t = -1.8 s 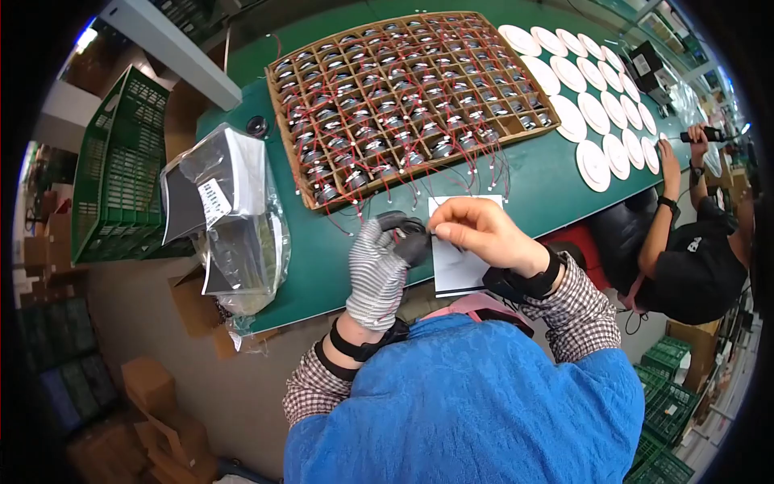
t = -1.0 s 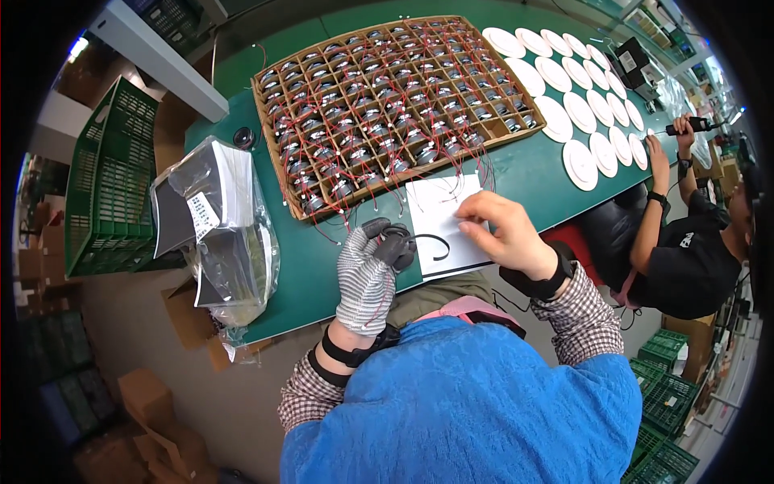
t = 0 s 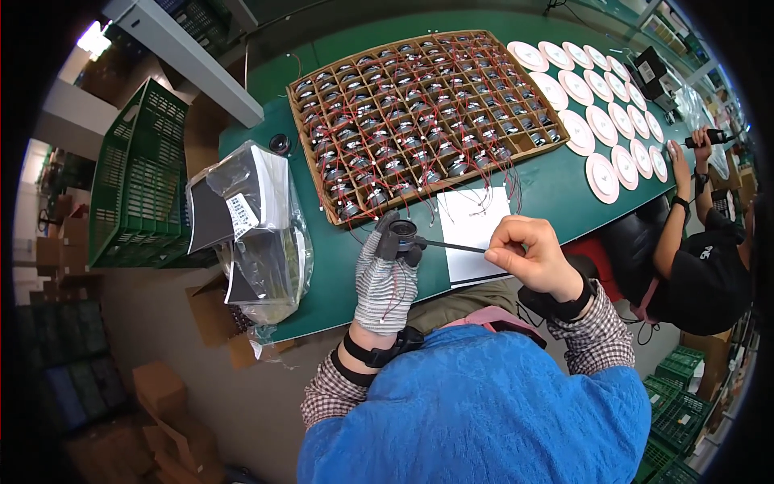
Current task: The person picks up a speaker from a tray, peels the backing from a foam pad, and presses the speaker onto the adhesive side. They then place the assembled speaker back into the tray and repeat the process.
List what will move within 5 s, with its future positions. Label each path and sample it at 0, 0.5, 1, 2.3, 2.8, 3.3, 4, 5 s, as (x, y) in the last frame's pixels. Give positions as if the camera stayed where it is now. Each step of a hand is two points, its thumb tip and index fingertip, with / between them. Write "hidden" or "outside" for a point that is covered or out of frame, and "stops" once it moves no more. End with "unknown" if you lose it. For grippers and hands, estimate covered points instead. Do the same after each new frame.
small round speaker with red wire: (403, 234) (420, 238) (423, 246) (420, 250) (413, 251) (416, 251) (408, 254) (459, 250)
thin black foam strip: (452, 246) (452, 228) (431, 226) (427, 245) (418, 244) (420, 244) (412, 245) hidden
left hand: (389, 236)/(395, 217) (399, 237)/(413, 223) (404, 242)/(421, 225) (431, 260)/(397, 221) (436, 260)/(398, 231) (431, 259)/(398, 224) (437, 268)/(385, 227) (451, 227)/(441, 205)
right hand: (492, 256)/(499, 255) (473, 218)/(481, 218) (429, 217)/(435, 215) (445, 253)/(436, 228) (435, 259)/(442, 256) (431, 258)/(435, 258) (425, 255)/(432, 245) (470, 211)/(450, 196)

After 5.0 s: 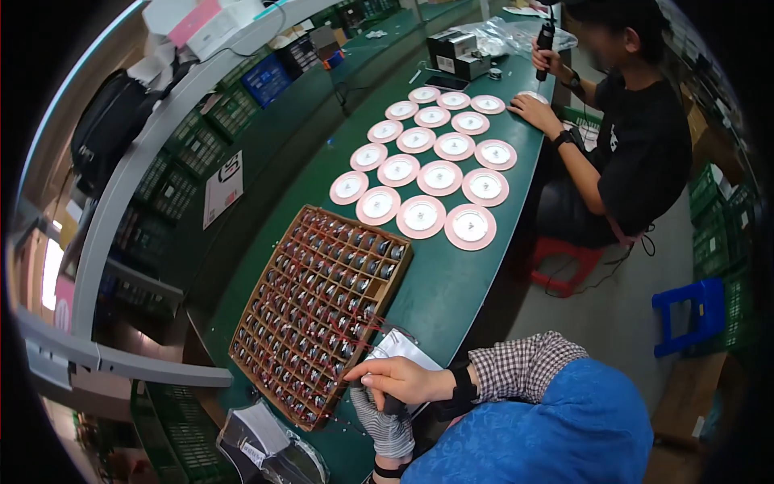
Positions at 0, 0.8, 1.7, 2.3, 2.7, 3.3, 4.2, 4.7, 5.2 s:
small round speaker with red wire: (389, 398) (382, 385) (372, 368) (377, 369) (376, 289) stops
small round speaker with red wire: (387, 270) (387, 270) (387, 270) (387, 270) hidden hidden (392, 265) (391, 389) (377, 403)
left hand: (374, 387)/(363, 374) (376, 379)/(363, 360) (362, 384)/(357, 366) (372, 386)/(360, 372) (375, 396)/(367, 380) (380, 387)/(377, 375) (381, 388)/(379, 378) (382, 391)/(391, 376) (362, 408)/(360, 393)
right hand: (365, 379)/(349, 378) (358, 359)/(341, 355) (362, 372)/(345, 368) (391, 372)/(372, 361) (391, 288)/(372, 278) (394, 279)/(379, 273) (379, 246)/(385, 246) (380, 374)/(385, 369) (383, 402)/(378, 397)

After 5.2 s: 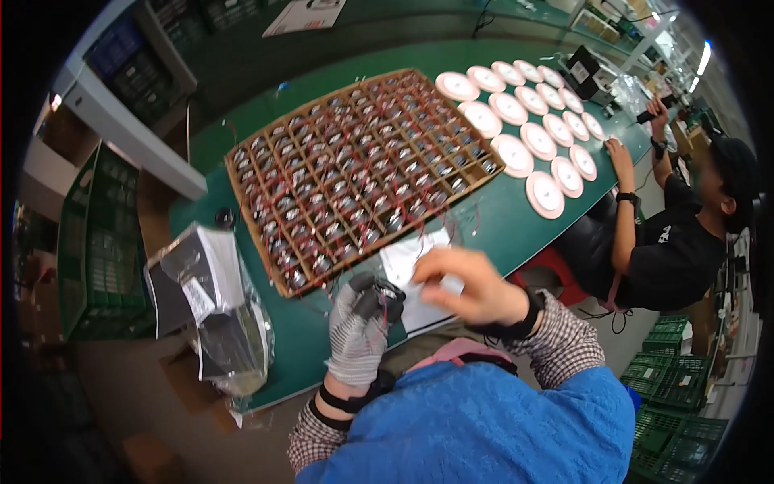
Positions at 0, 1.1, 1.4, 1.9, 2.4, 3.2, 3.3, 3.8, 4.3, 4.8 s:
small round speaker with red wire: (388, 299) (384, 334) (391, 334) (392, 335) (394, 326) (404, 308) (400, 299) (393, 299) stops
thin black foam strip: (429, 327) (408, 309) (408, 310) (413, 308) (418, 306) (438, 289) (441, 287) (407, 288) (404, 288) (401, 285)
white backing sheet: (420, 280) (420, 280) (420, 280) (430, 267) (442, 263) (434, 282) stops
left hand: (376, 297)/(377, 278) (383, 330)/(393, 315) (386, 329)/(396, 321) (385, 330)/(395, 322) (382, 317)/(394, 312) (391, 302)/(400, 295) (386, 294)/(395, 289) (377, 290)/(388, 283) (377, 293)/(387, 284) (388, 296)/(391, 281)
right hand: (425, 300)/(422, 291) (417, 313)/(416, 307) (416, 313)/(418, 309) (436, 303)/(439, 298) (430, 299)/(433, 296) (504, 245)/(503, 250) (465, 273)/(469, 276) (410, 296)/(417, 295) stops

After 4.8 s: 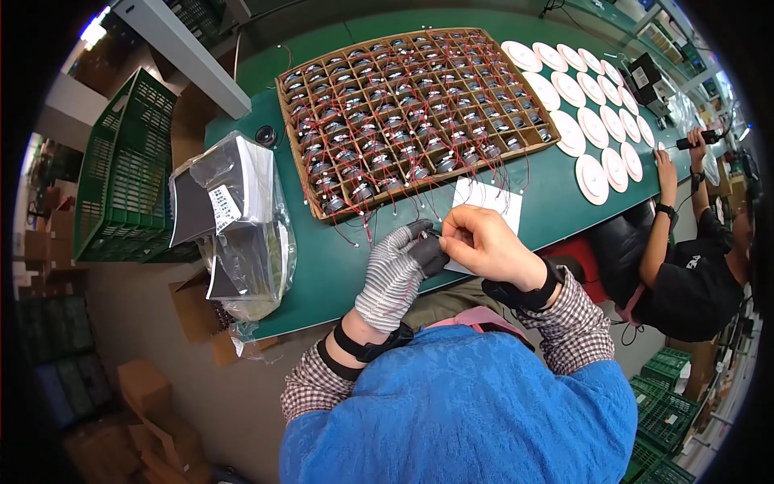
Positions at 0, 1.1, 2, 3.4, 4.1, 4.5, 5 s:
small round speaker with red wire: (428, 247) (409, 242) (406, 230) (405, 240) (396, 244) (395, 249) (452, 258)
thin black foam strip: (437, 235) (432, 220) (438, 219) (413, 234) (402, 236) (400, 240) hidden
left hand: (426, 239)/(429, 226) (420, 251)/(398, 225) (387, 234)/(398, 212) (419, 256)/(381, 210) (419, 256)/(377, 219) (424, 264)/(382, 226) (456, 246)/(443, 214)
right hand: (446, 243)/(452, 242) (458, 219)/(474, 221) (458, 210)/(465, 213) (434, 232)/(434, 232) (418, 250)/(425, 253) (418, 244)/(428, 241) (457, 233)/(444, 189)

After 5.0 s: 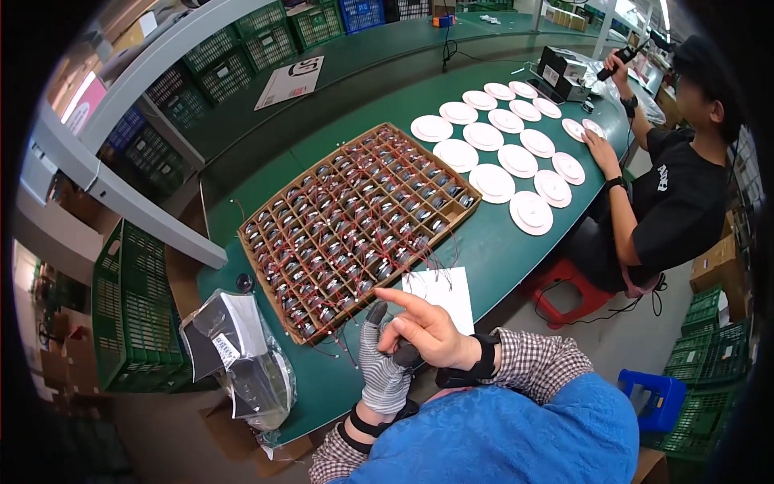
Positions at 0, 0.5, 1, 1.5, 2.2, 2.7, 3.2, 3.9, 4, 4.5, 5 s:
small round speaker with red wire: (403, 347) (419, 320) (414, 306) (475, 200) (450, 213) stops
small round speaker with red wire: (466, 200) (466, 200) (466, 200) (466, 200) (466, 200) (466, 200) (464, 200) (465, 190) (457, 221) (397, 338) (352, 363)
white backing sheet: (440, 300) (440, 300) (440, 300) (440, 300) (440, 300) (440, 300) (440, 300) (440, 300) (440, 300) (440, 300) (351, 246)
left hand: (403, 337)/(391, 312) (432, 320)/(407, 291) (438, 313)/(401, 287) (445, 324)/(418, 288) (432, 319)/(421, 299) (421, 320)/(414, 307) (421, 323)/(415, 312) (417, 327)/(415, 316) (415, 328)/(415, 316) (386, 335)/(392, 319) (351, 357)/(351, 340)
right hand: (397, 328)/(377, 297) (421, 301)/(402, 274) (445, 315)/(425, 300) (481, 219)/(474, 196) (477, 185)/(470, 177) (460, 185)/(464, 183) (465, 180)/(468, 178) (483, 162)/(480, 170) (473, 195)/(471, 204) (453, 347)/(441, 333) (392, 222)/(384, 216)

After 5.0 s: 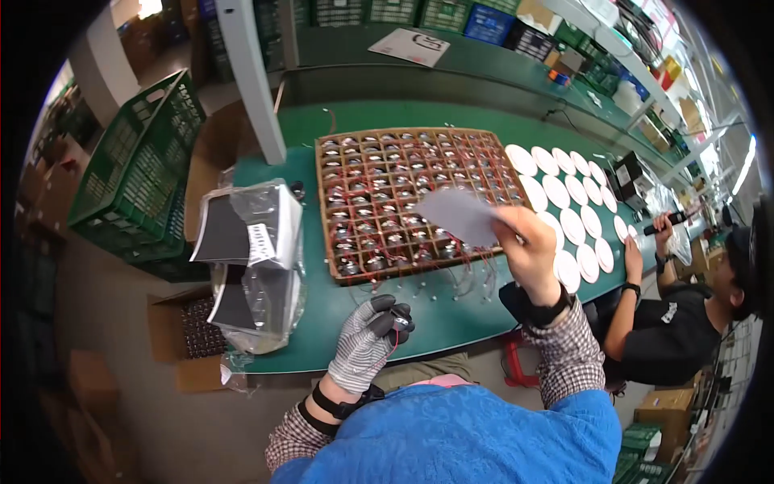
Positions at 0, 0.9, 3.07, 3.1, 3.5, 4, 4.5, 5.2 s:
small round speaker with red wire: (400, 321) hidden (440, 332) (442, 332) (464, 337) (469, 339) (472, 338) (479, 330)
white backing sheet: (460, 217) (184, 236) hidden hidden hidden hidden hidden hidden
black foam pad sheet: (239, 302) (253, 290) (503, 313) (498, 310) (490, 332) (494, 335) (490, 341) (495, 333)
bunch of red wires: hidden hidden (486, 273) (486, 273) (486, 273) (486, 273) (459, 262) (460, 270)
left hand: (393, 315)/(399, 299) (387, 319)/(386, 304) (429, 339)/(427, 317) (432, 338)/(430, 316) (462, 351)/(464, 328) (469, 355)/(473, 335) (474, 353)/(474, 332) (475, 346)/(478, 324)
right hand: (509, 220)/(506, 211) (253, 311)/(250, 291) (495, 316)/(500, 311) (488, 317)/(492, 313) (482, 315)/(489, 302) (497, 296)/(502, 292) (458, 273)/(457, 273) (487, 299)/(487, 294)

